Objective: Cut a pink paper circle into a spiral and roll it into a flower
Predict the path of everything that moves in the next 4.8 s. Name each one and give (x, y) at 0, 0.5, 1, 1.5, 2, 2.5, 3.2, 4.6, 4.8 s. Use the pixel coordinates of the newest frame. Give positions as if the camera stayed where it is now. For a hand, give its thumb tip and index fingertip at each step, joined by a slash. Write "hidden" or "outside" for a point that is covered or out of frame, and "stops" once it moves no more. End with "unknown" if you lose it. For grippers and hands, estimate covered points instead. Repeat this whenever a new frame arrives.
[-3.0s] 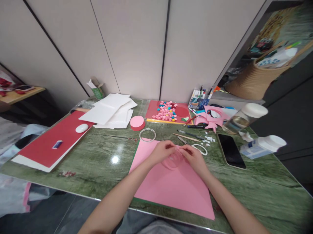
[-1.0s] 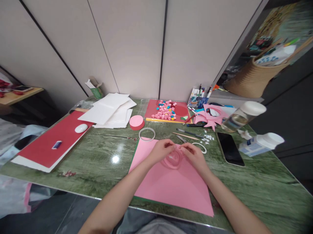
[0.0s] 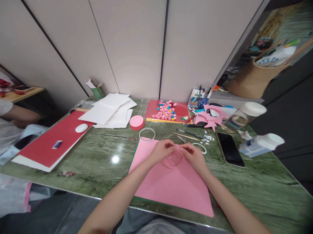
left hand: (176, 148)/(176, 149) (176, 149)/(176, 150) (178, 149)/(178, 151) (177, 150)/(179, 152) (178, 151)/(179, 153) (180, 154)/(181, 156) (183, 161)/(186, 156) (181, 148)/(184, 149) (179, 146)/(185, 149)
right hand: (181, 148)/(179, 148) (180, 149)/(180, 150) (179, 150)/(181, 151) (179, 151)/(182, 152) (179, 152)/(182, 153) (178, 154)/(182, 152) (178, 156)/(182, 153) (181, 150)/(181, 149) (181, 151)/(180, 147)

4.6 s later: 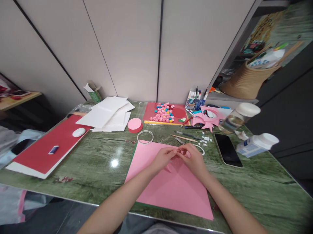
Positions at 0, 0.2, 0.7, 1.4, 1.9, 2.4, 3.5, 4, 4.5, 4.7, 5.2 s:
left hand: (178, 150)/(182, 151) (176, 148)/(182, 151) (177, 150)/(184, 151) (176, 152)/(176, 143) (182, 161)/(182, 150) (176, 154)/(175, 145) (180, 155)/(178, 147) (180, 157)/(180, 149) (178, 153)/(176, 146) (179, 153)/(176, 146) (180, 156)/(179, 148)
right hand: (178, 152)/(179, 151) (179, 153)/(178, 149) (179, 153)/(180, 147) (180, 153)/(182, 154) (178, 157)/(182, 159) (179, 154)/(177, 153) (179, 154)/(179, 155) (178, 155)/(181, 157) (179, 154)/(173, 150) (180, 153)/(175, 151) (180, 154)/(182, 155)

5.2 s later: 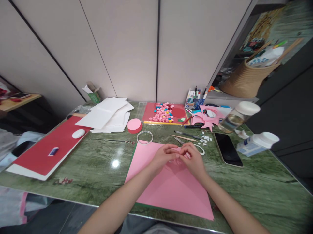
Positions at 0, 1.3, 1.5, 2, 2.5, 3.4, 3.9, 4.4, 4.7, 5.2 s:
left hand: (179, 156)/(178, 148) (177, 153)/(175, 147) (177, 152)/(175, 147) (179, 157)/(178, 149) (177, 153)/(173, 143) (179, 157)/(178, 148) (178, 155)/(176, 146) (177, 153)/(174, 144) (178, 155)/(176, 146) (181, 158)/(179, 151)
right hand: (179, 154)/(181, 156) (179, 153)/(174, 152) (179, 153)/(176, 152) (178, 155)/(180, 158) (179, 154)/(177, 153) (179, 155)/(182, 158) (179, 155)/(180, 156) (179, 154)/(174, 151) (179, 154)/(178, 154) (178, 156)/(182, 159)

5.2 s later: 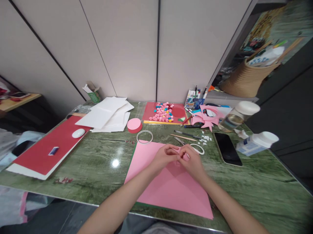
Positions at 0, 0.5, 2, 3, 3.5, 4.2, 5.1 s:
left hand: (180, 158)/(179, 150) (177, 153)/(174, 145) (178, 152)/(175, 146) (181, 157)/(179, 149) (177, 153)/(174, 146) stops
right hand: (178, 155)/(182, 158) (179, 154)/(173, 150) (179, 154)/(173, 150) (178, 155)/(181, 157) (180, 153)/(173, 151) (179, 153)/(177, 153) (178, 154)/(171, 150)

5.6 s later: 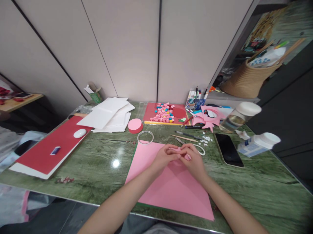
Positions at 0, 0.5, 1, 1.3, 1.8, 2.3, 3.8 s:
right hand: (179, 155)/(179, 156) (179, 155)/(178, 155) (179, 154)/(173, 151) (179, 154)/(178, 154) (179, 154)/(179, 156) (179, 154)/(175, 152) (180, 154)/(174, 151)

